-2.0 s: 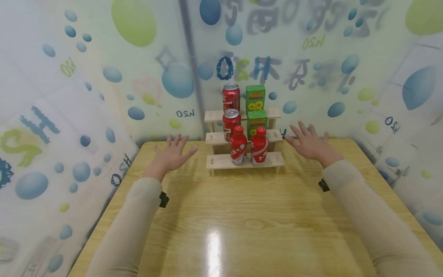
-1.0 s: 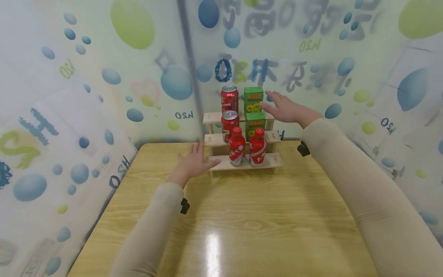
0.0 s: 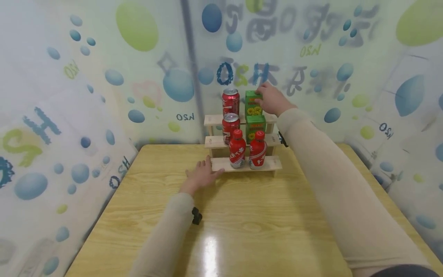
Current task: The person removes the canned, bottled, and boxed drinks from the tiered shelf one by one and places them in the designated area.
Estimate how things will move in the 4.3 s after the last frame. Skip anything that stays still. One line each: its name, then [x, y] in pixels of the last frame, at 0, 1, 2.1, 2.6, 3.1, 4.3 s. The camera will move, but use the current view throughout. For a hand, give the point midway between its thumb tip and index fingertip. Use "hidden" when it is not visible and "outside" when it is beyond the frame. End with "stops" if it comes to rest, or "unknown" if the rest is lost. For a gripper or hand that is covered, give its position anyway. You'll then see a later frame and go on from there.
green drink carton: [253, 103] [253, 103] [271, 107] [296, 113] [296, 132] [292, 144]
right hand: [251, 97] [251, 97] [270, 98] [296, 105] [296, 125] [296, 138]

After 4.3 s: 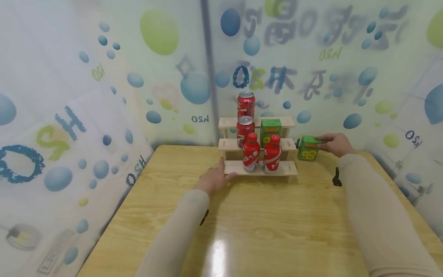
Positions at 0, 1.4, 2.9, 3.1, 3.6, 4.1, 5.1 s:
green drink carton: [309, 148] [318, 147] stops
red drink can: [246, 105] [246, 105] [246, 105] [246, 105] [246, 105] [249, 105] [277, 97]
right hand: [313, 142] [283, 83] [241, 93] [241, 95] [242, 97] [244, 97] [274, 86]

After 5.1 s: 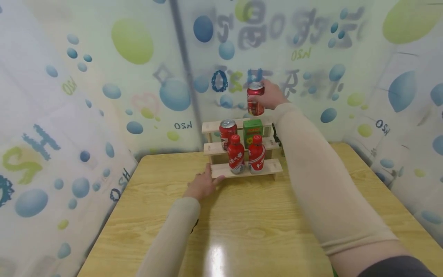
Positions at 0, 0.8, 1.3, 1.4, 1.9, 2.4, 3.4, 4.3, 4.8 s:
red drink can: [255, 99] [293, 98] [316, 113] [319, 117] [321, 137] [320, 143] [315, 145] stops
right hand: [252, 88] [291, 86] [316, 102] [317, 107] [320, 127] [320, 135] [320, 137] [316, 126] [306, 110]

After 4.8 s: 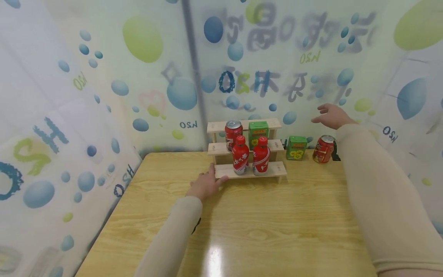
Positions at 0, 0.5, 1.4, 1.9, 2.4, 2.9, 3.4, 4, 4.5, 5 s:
green drink carton: [258, 132] [258, 132] [258, 132] [259, 133] [260, 133] [266, 133] [278, 134] [327, 120] [353, 135] [346, 149]
right hand: [312, 113] [282, 106] [258, 125] [256, 127] [257, 128] [263, 128] [275, 127] [327, 109] [354, 123] [347, 138]

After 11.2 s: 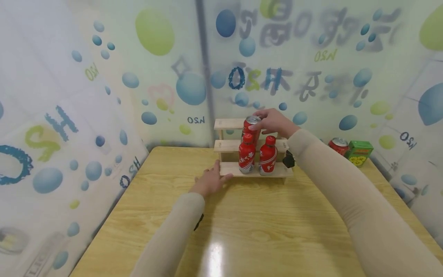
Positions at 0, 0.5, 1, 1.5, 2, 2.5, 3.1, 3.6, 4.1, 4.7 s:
red drink can: [251, 130] [263, 131] [277, 133] [303, 140] [309, 153] [309, 160] [309, 162] [309, 163] [308, 163] hidden
right hand: [246, 122] [260, 120] [275, 122] [298, 127] [306, 141] [308, 149] [306, 152] [309, 152] [309, 152] [287, 134]

